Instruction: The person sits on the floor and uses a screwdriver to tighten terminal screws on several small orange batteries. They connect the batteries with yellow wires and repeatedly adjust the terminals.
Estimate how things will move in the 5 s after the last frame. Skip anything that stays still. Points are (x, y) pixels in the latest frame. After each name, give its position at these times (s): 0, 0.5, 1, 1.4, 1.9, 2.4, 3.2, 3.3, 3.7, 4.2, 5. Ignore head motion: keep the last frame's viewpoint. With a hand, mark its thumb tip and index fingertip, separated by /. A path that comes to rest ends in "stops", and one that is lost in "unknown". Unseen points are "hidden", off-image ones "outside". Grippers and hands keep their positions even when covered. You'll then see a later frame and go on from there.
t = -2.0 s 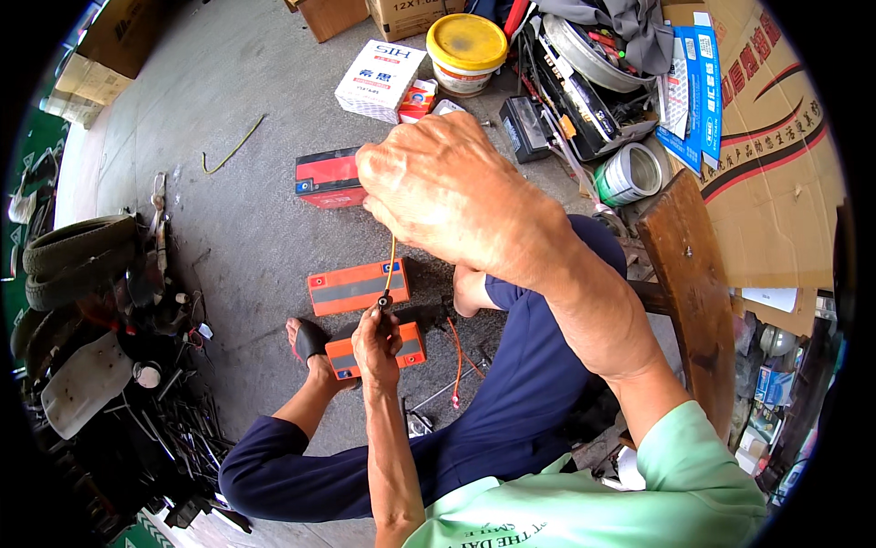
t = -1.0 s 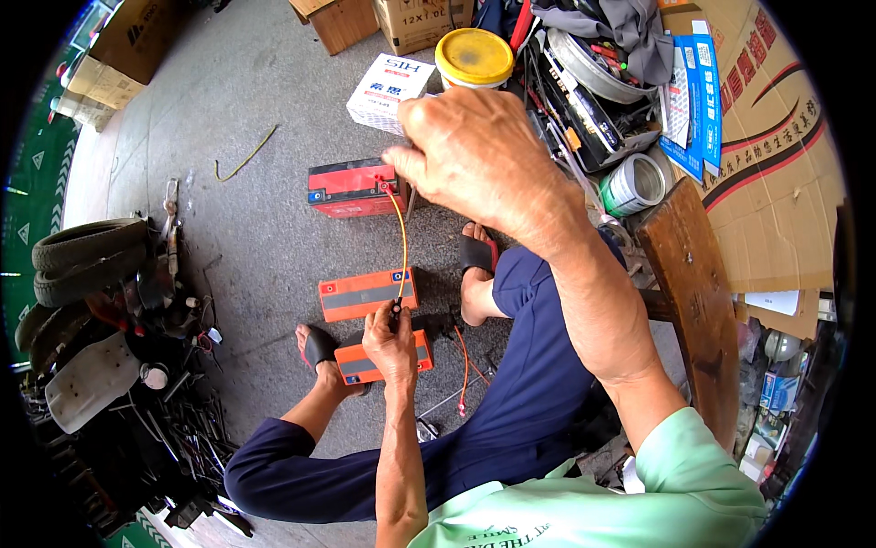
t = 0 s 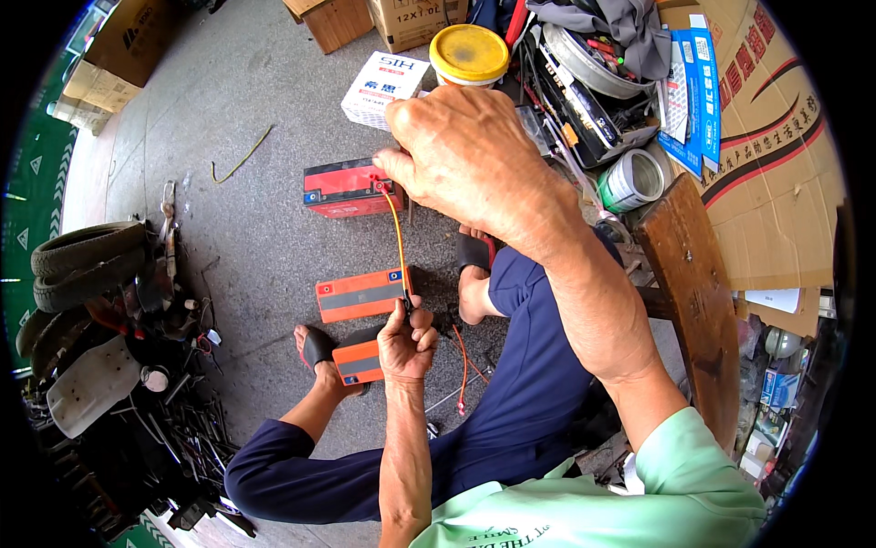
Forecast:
red-handled screwdriver: hidden hidden (390, 163) (355, 250) (348, 265) (344, 258) (336, 190) (344, 175) (341, 151) (378, 175) (388, 216)
yellow battery wire with terminal caps: (400, 238) (399, 246) (396, 255) (396, 255) (396, 255) (396, 255) (396, 255) (396, 255) (403, 223) (385, 234) (373, 236)
small terminal screw: hidden hidden hidden (354, 327) (351, 333) (349, 340) (254, 331) (247, 314) (225, 304) (308, 314) (368, 316)
left hand: (392, 302)/(414, 301) (384, 308)/(399, 321) (363, 346)/(361, 327) (340, 335)/(347, 324) (342, 341)/(344, 327) (334, 345)/(340, 332) (286, 338)/(302, 313) (337, 309)/(349, 293) (431, 265)/(402, 249) (378, 276)/(384, 278) (374, 273)/(388, 266)
right hand: (386, 155)/(416, 136) (373, 182)/(399, 164) (369, 125)/(413, 121) (328, 197)/(366, 190) (314, 220)/(344, 200) (330, 253)/(351, 214) (346, 137)/(373, 145) (366, 112)/(388, 124) (369, 90)/(389, 101) (391, 118)/(427, 132) (382, 172)/(400, 156)

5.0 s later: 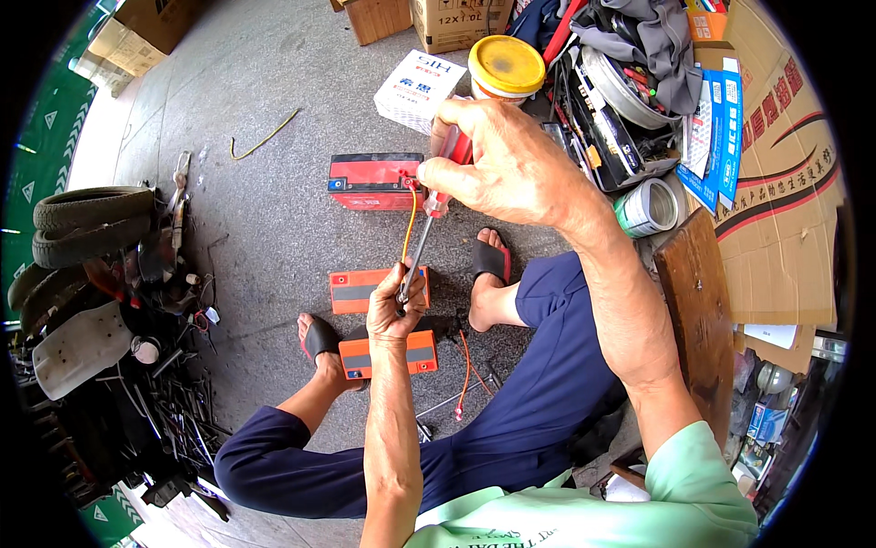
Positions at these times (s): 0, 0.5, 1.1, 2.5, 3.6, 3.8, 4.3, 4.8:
red-handled screwdriver: (433, 212) (421, 219) (412, 228) hidden (393, 267) (394, 269) (412, 278) (420, 275)
yellow battery wire with terminal caps: (409, 230) (407, 232) (400, 239) (390, 211) (392, 218) (392, 219) (396, 235) (377, 248)
left hand: (394, 270)/(409, 264) (395, 268)/(409, 262) (388, 268)/(403, 263) (393, 225)/(406, 216) (407, 227)/(415, 216) (406, 227)/(414, 216) (420, 292)/(413, 284) (423, 295)/(400, 248)
right hand: (434, 168)/(451, 155) (414, 179)/(434, 160) (408, 203)/(420, 180) (392, 257)/(399, 245) (406, 270)/(411, 252) (414, 271)/(411, 256) (427, 288)/(432, 275) (439, 277)/(430, 261)

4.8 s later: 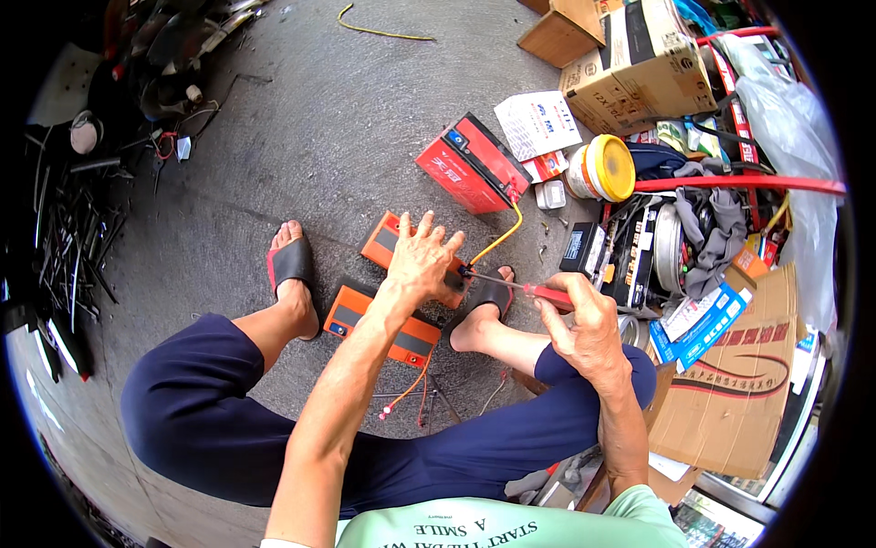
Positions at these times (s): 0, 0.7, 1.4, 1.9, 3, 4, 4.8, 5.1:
yellow battery wire with terminal caps: (502, 237) (494, 219) (504, 218) (532, 217) (524, 211) (514, 211) (523, 216) (503, 208)
left hand: (443, 289)/(455, 234) (472, 254)/(465, 248) (453, 247)/(446, 240) (410, 264)/(411, 234) (400, 274)/(404, 232) (432, 235)/(450, 192) (453, 253)/(485, 210) (437, 245)/(459, 207)
right hand: (543, 302)/(554, 286) (540, 306)/(550, 283) (518, 271)/(541, 260) (516, 271)/(520, 254) (515, 285)/(518, 263) (510, 275)/(517, 238) (480, 291)/(491, 245) (496, 291)/(505, 260)

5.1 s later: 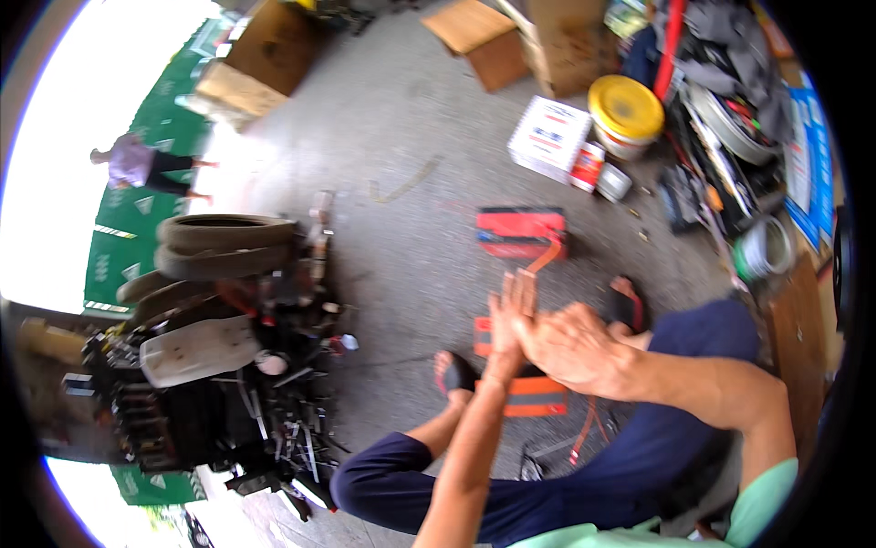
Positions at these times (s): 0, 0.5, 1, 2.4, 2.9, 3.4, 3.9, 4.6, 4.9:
yellow battery wire with terminal caps: (539, 263) (542, 264) (539, 265) (530, 284) stops
left hand: (534, 313)/(529, 276) (538, 317)/(532, 278) (540, 318)/(529, 280) (498, 377)/(498, 350) (516, 419)/(517, 402) (510, 445)/(519, 420) (512, 455)/(517, 432) stops
right hand: (539, 345)/(529, 320) (548, 341)/(552, 319) (551, 341)/(551, 319) (548, 329)/(550, 306) (548, 338)/(554, 315) (547, 328)/(556, 311) (542, 326)/(551, 306) (555, 333)/(559, 313) (551, 332)/(550, 314)

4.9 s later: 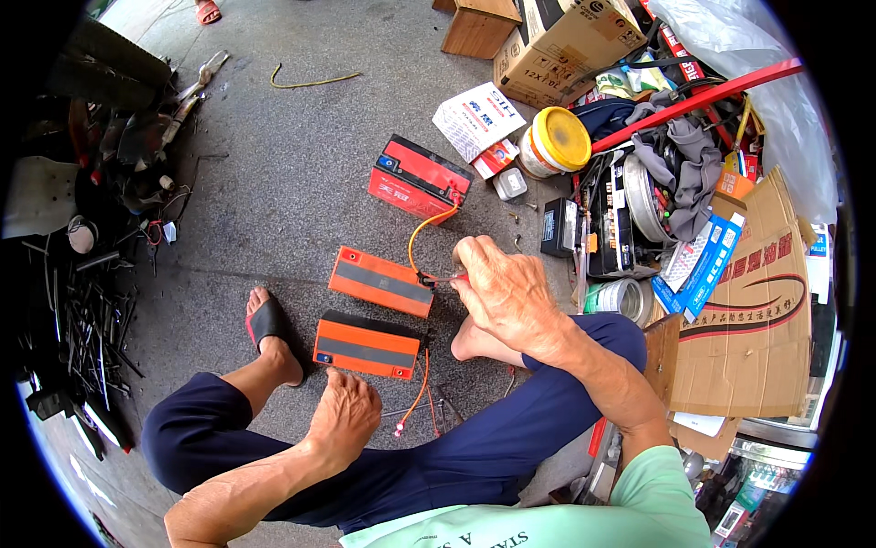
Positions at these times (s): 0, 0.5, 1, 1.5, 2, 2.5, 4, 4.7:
left hand: (353, 415)/(361, 386) (365, 397)/(364, 379) (375, 386)/(377, 372) (381, 384)/(381, 373) (387, 384)/(390, 371) (393, 385)/(394, 375) (386, 378)/(382, 371) (386, 383)/(387, 368)
right hand: (461, 282)/(471, 262) (459, 306)/(453, 288) (446, 279)/(442, 268) (429, 289)/(426, 283) (444, 291)/(442, 286) (451, 286)/(450, 273) (455, 300)/(458, 294) (459, 302)/(461, 298)

